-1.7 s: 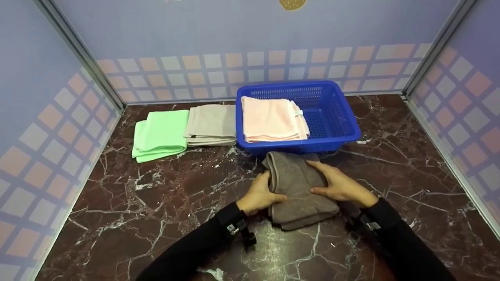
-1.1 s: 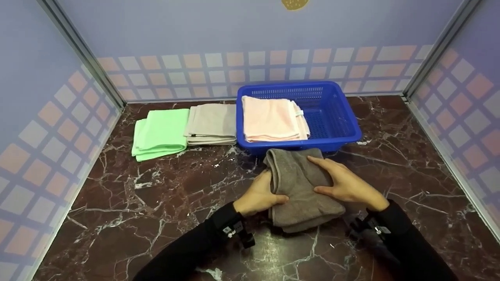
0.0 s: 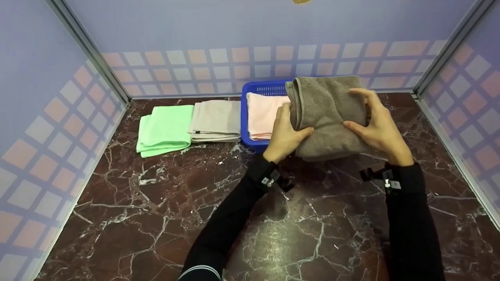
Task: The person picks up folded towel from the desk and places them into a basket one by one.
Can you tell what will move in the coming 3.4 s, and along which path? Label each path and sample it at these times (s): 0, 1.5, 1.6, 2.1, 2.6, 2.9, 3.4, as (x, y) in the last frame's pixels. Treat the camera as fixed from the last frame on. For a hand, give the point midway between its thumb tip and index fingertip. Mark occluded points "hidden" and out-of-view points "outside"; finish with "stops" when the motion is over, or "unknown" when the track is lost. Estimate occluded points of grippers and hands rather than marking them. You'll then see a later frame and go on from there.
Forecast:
dark brown folded towel: (328, 117) (325, 112) (324, 113) (320, 113) (320, 113) (319, 112) (318, 117)
left hand: (301, 113) (315, 116) (316, 116) (318, 121) (319, 123) (320, 121) (295, 100)
right hand: (345, 105) (333, 111) (333, 112) (331, 115) (330, 118) (327, 117) (328, 114)

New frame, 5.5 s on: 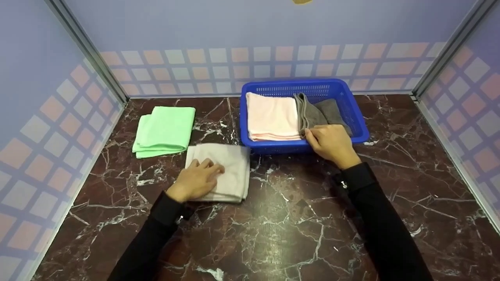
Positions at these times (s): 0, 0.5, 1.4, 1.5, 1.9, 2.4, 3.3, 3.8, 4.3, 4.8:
light beige folded towel: (219, 172) (234, 182) (275, 183) (276, 184) (276, 184) (277, 184) (282, 182) (291, 175) (309, 123) (321, 108)
left hand: (218, 172) (233, 187) (278, 188) (276, 186) (260, 180) (262, 181) (268, 180) (275, 174) (292, 125) (303, 112)
right hand: (308, 133) (307, 133) (307, 133) (307, 133) (307, 136) (290, 170) (290, 169) (299, 162) (321, 115) (337, 104)

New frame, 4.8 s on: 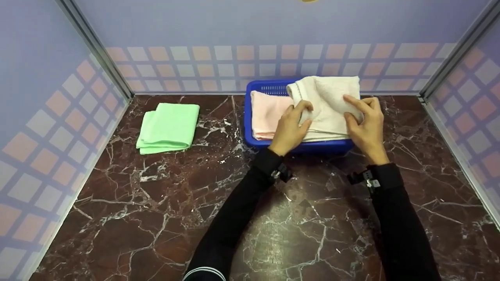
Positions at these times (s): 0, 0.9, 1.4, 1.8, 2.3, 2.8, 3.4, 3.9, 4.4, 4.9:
green folded towel: (168, 127) (168, 127) (168, 127) (168, 127) (168, 127) (168, 127) (174, 128) (206, 128) (210, 147) (218, 188)
left hand: (309, 112) (313, 121) (315, 123) (315, 121) (294, 107) (184, 120) (176, 132) (207, 133) (212, 149) (217, 193)
right hand: (343, 104) (346, 111) (342, 117) (343, 114) (323, 124) stops

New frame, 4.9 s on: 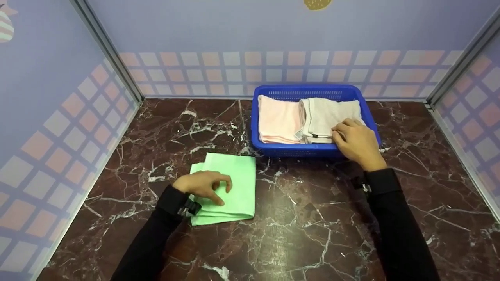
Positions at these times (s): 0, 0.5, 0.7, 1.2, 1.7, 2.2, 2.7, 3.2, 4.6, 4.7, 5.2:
green folded towel: (224, 188) (259, 196) (278, 196) (286, 197) (285, 196) (287, 196) (288, 197) (290, 195) (339, 105) (337, 107) (332, 116)
left hand: (223, 194) (258, 202) (276, 204) (282, 193) (271, 183) (272, 184) (275, 185) (277, 184) (318, 106) (318, 107) (315, 116)
right hand: (330, 128) (330, 128) (330, 128) (330, 127) (333, 137) (324, 145) (302, 179) (300, 178) (349, 106) (349, 107) (350, 114)

